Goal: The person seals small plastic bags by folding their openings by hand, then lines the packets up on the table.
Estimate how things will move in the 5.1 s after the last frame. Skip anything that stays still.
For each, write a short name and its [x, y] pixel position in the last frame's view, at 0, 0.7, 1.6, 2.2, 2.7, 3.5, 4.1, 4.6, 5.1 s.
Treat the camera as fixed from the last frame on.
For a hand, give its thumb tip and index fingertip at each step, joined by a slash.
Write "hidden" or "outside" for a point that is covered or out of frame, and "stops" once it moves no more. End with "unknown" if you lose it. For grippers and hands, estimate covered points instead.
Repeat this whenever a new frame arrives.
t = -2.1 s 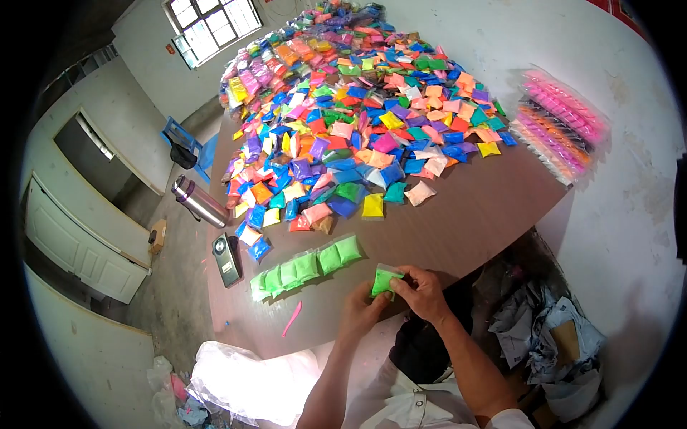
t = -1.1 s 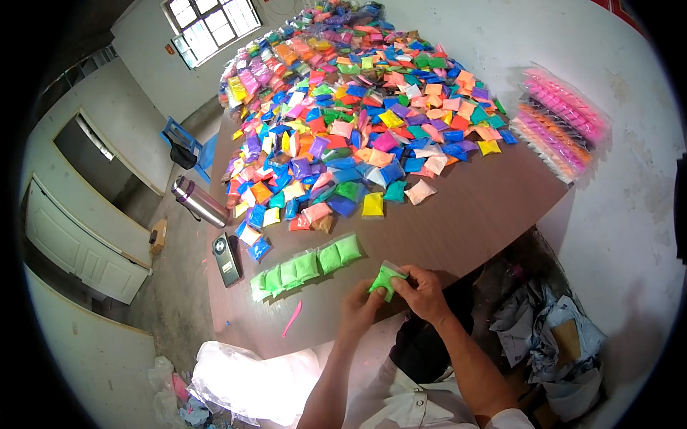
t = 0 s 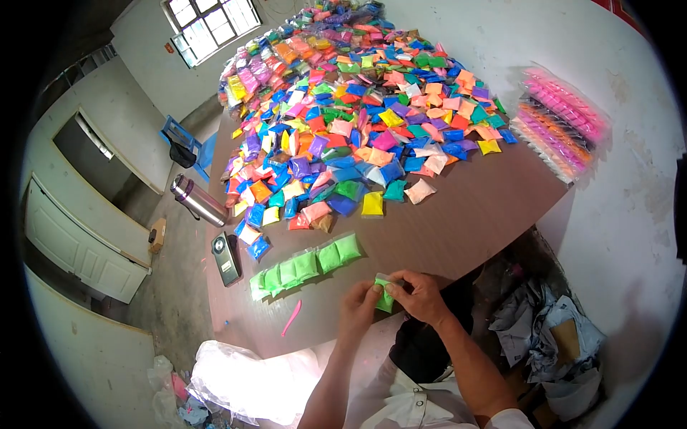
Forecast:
small green clay packet: [384, 293] [384, 296] [383, 293] [386, 287] [384, 282] [390, 275] [397, 311] [389, 344] [394, 348]
left hand: [378, 288]/[380, 287] [379, 287]/[380, 285] [374, 286]/[377, 285] [378, 288]/[378, 284] [378, 288]/[378, 284] [383, 288]/[384, 283] [393, 318]/[393, 312] [385, 341]/[384, 337] [386, 345]/[384, 339]
right hand: [389, 288]/[390, 282] [390, 287]/[391, 284] [389, 289]/[390, 281] [391, 288]/[391, 277] [390, 287]/[390, 273] [395, 285]/[395, 268] [403, 321]/[403, 304] [398, 348]/[396, 336] [398, 350]/[396, 342]

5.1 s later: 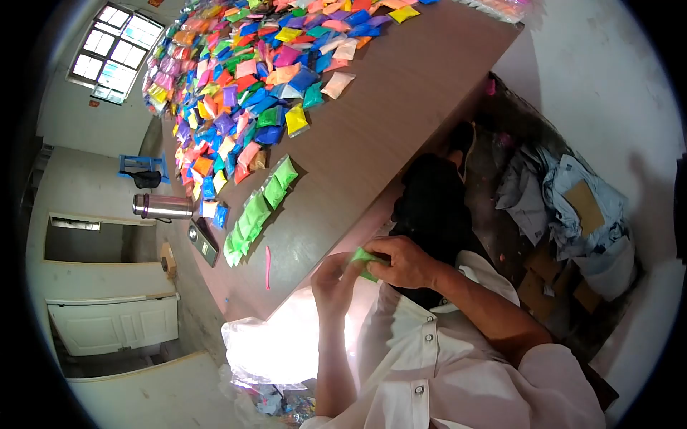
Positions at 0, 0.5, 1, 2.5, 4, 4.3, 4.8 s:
small green clay packet: [366, 263] [371, 263] [368, 261] [362, 259] [359, 248] stops
left hand: [357, 262]/[354, 256] [357, 260]/[355, 256] [355, 259]/[355, 256] [356, 264]/[359, 262] [370, 261]/[369, 255] [367, 259]/[366, 255] [360, 260]/[360, 256]
right hand: [369, 264]/[365, 255] [371, 266]/[366, 258] [370, 265]/[364, 255] [366, 253]/[364, 247] stops

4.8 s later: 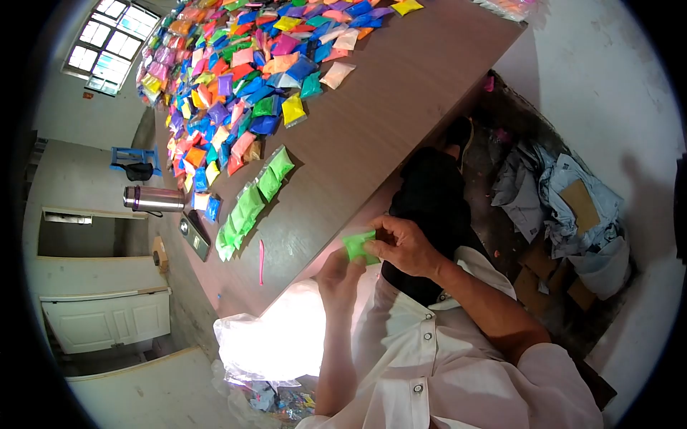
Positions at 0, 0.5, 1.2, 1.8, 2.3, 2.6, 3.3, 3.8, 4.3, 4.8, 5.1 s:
small green clay packet: [361, 247] [360, 249] [361, 260] [356, 266] [323, 257] [309, 209] [308, 203] [306, 204] [298, 192] [240, 191] [242, 190]
left hand: [358, 255]/[358, 251] [355, 253]/[357, 251] [348, 255]/[350, 252] [345, 258]/[347, 255] [297, 271]/[302, 266] [250, 273]/[242, 270] [253, 266]/[250, 264] unknown
right hand: [369, 247]/[365, 238] [369, 250]/[365, 240] [367, 254]/[364, 249] [359, 260]/[354, 252] [337, 250]/[332, 234] [321, 202]/[318, 178] [332, 229]/[319, 196] [336, 229]/[317, 198] [326, 206]/[310, 191] [267, 197]/[250, 185] [267, 196]/[251, 185]

